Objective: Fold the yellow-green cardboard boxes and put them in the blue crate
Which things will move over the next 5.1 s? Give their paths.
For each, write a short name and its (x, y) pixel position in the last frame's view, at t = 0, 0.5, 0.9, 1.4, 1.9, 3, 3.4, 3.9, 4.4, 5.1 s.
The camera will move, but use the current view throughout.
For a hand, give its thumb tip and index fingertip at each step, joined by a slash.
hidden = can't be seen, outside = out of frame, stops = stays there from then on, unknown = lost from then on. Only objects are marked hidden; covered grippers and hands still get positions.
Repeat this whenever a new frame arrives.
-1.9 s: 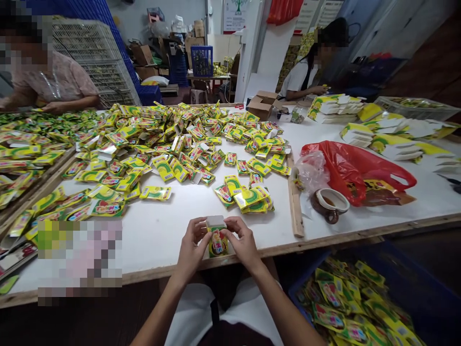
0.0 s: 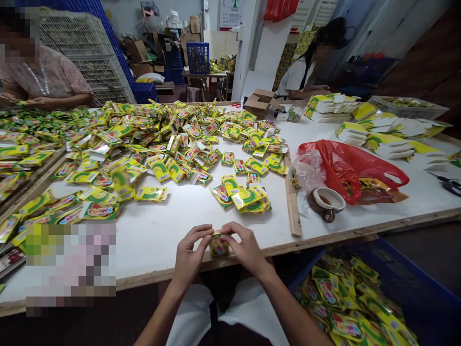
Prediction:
yellow-green cardboard box: (246, 197) (242, 201) (223, 239) (218, 244) (220, 243) hidden hidden hidden hidden hidden
yellow-green cardboard box: hidden (211, 209) (211, 209) (211, 209) (211, 209) (216, 245) (218, 244) (219, 246) (221, 247) hidden
yellow-green cardboard box: hidden hidden (255, 221) (255, 221) (255, 221) (255, 221) (255, 221) (255, 221) (255, 221) (250, 236)
left hand: (210, 238)/(212, 231) (220, 234)/(223, 229) (219, 233)/(214, 221) (214, 234)/(216, 227) (215, 230)/(217, 226) (211, 228)/(214, 227) (214, 235)/(216, 230) (216, 232)/(217, 229) (217, 234)/(218, 231) (242, 227)/(238, 219)
right hand: (231, 234)/(227, 236) (252, 203)/(245, 196) (232, 219)/(231, 219) (223, 229)/(219, 232) (221, 227)/(218, 225) (225, 238)/(226, 228) (224, 231)/(221, 229) (223, 229)/(219, 229) (228, 233)/(223, 233) (259, 226)/(262, 222)

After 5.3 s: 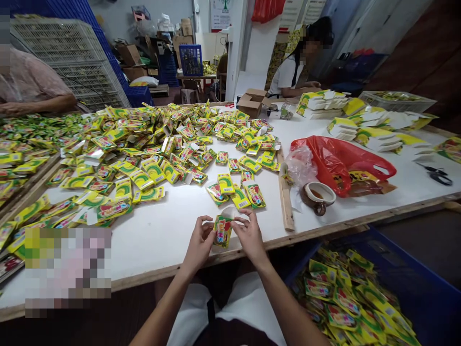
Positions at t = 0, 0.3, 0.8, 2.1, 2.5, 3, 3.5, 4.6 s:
yellow-green cardboard box: (223, 231) (214, 240) (213, 239) (213, 241) (214, 240) (214, 241) (260, 251) hidden
yellow-green cardboard box: (255, 195) (255, 195) (255, 195) (255, 195) (255, 195) (255, 195) (255, 195) (212, 238)
left hand: (219, 229)/(214, 223) (209, 222)/(211, 226) (210, 230)/(203, 219) (211, 228)/(212, 225) (209, 229)/(213, 225) (212, 237)/(214, 228) (236, 243)/(223, 215) (209, 231)/(211, 225)
right hand: (233, 223)/(238, 215) (218, 230)/(216, 223) (220, 229)/(215, 224) (215, 226)/(213, 225) (218, 223)/(215, 224) (218, 230)/(216, 228) (267, 238)/(264, 236) (219, 223)/(214, 223)

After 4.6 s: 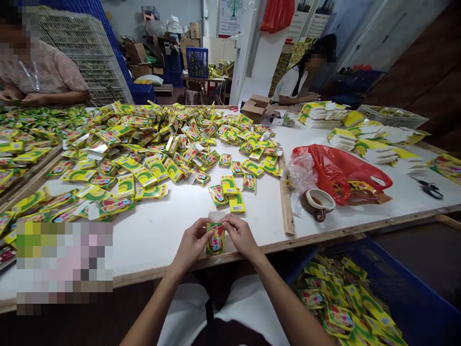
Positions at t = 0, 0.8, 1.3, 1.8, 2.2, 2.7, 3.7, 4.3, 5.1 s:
yellow-green cardboard box: (228, 185) (228, 185) (228, 185) (227, 180) (220, 195) (214, 236) (213, 241) hidden hidden
yellow-green cardboard box: hidden hidden hidden hidden hidden (202, 204) (202, 204) (202, 206) (208, 240)
left hand: (213, 230)/(215, 224) (211, 227)/(213, 225) (210, 230)/(212, 227) (209, 229)/(210, 226) (206, 224)/(206, 218) (210, 236)/(204, 219) (208, 227)/(210, 225) (206, 217)/(198, 202) (205, 234)/(204, 223)
right hand: (223, 223)/(218, 223) (215, 223)/(212, 225) (254, 208)/(255, 198) (228, 189)/(228, 178) (220, 200)/(220, 195) (222, 228)/(221, 218) (215, 223)/(212, 225) (272, 236)/(272, 236) (214, 225)/(208, 228)

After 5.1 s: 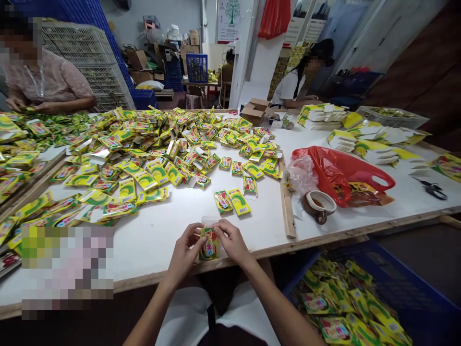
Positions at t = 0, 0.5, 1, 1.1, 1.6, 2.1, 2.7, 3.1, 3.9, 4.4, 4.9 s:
yellow-green cardboard box: (223, 202) (223, 202) (223, 202) (223, 202) (223, 202) (203, 228) (207, 241) (209, 239) hidden hidden hidden
yellow-green cardboard box: (239, 202) (239, 202) (239, 202) (239, 202) (239, 202) (239, 202) (239, 202) (239, 202) (239, 202) (207, 234) (207, 242)
left hand: (206, 238)/(205, 227) (201, 235)/(198, 231) (200, 231)/(202, 231) (200, 234)/(203, 233) (202, 234)/(203, 233) (204, 230)/(196, 217) (207, 232)/(208, 230) (207, 225)/(208, 226) (207, 232)/(208, 230) (208, 231)/(200, 217) (201, 230)/(201, 224)
right hand: (214, 228)/(208, 231) (207, 232)/(203, 232) (206, 228)/(203, 230) (206, 231)/(202, 232) (237, 214)/(238, 210) (210, 240)/(215, 221) (213, 230)/(210, 229) (212, 223)/(209, 225) (251, 216)/(253, 207) (218, 232)/(215, 231) (210, 226)/(210, 229)

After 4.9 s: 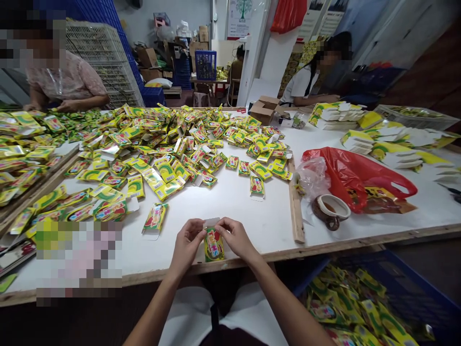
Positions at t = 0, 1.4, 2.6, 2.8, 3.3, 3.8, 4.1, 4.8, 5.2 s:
yellow-green cardboard box: (156, 218) (174, 219) (225, 243) (224, 242) (224, 243) hidden hidden hidden hidden
yellow-green cardboard box: (256, 185) (256, 185) (256, 185) (256, 185) (256, 185) (256, 185) (253, 191) (226, 240) (226, 241)
left hand: (207, 230)/(207, 224) (177, 228)/(168, 213) (222, 233)/(223, 229) (222, 230)/(223, 228) (220, 235)/(222, 231) (216, 234)/(218, 233) (217, 234)/(216, 226) (224, 236)/(222, 230) (220, 226)/(220, 220)
right hand: (216, 227)/(215, 230) (293, 237)/(290, 237) (228, 228)/(225, 228) (228, 226)/(225, 227) (229, 230)/(226, 231) (263, 206)/(259, 201) (251, 199)/(246, 190) (233, 231)/(231, 224) (230, 223)/(227, 221)

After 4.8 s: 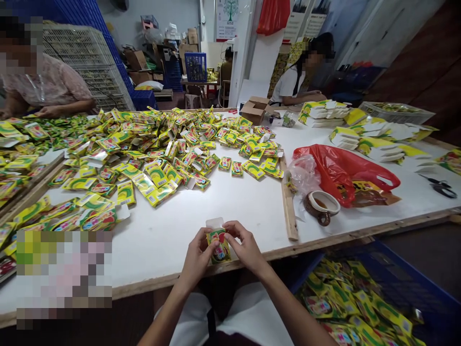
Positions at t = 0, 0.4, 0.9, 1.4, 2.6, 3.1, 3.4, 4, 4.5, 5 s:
yellow-green cardboard box: (218, 244) (219, 245) (218, 246) (294, 251) hidden hidden hidden hidden hidden hidden
yellow-green cardboard box: (99, 220) (99, 220) (99, 220) (99, 220) (208, 248) (208, 249) (208, 248) hidden hidden hidden
yellow-green cardboard box: (160, 194) (160, 194) (160, 194) (160, 194) (160, 194) (160, 194) (160, 194) (161, 191) (209, 244) (206, 247)
left hand: (217, 239)/(215, 233) (213, 230)/(213, 223) (214, 229)/(216, 227) (157, 229)/(156, 214) (201, 233)/(202, 227) (203, 231)/(206, 230) (204, 237)/(207, 234) (173, 191)/(166, 182) (207, 236)/(206, 228) (204, 239)/(204, 231)
right hand: (226, 234)/(224, 227) (223, 226)/(219, 224) (221, 225)/(218, 228) (290, 233)/(288, 231) (212, 231)/(208, 226) (210, 229)/(208, 231) (211, 234)/(208, 236) (260, 240)/(256, 240) (217, 235)/(217, 230) (216, 236)/(216, 230)

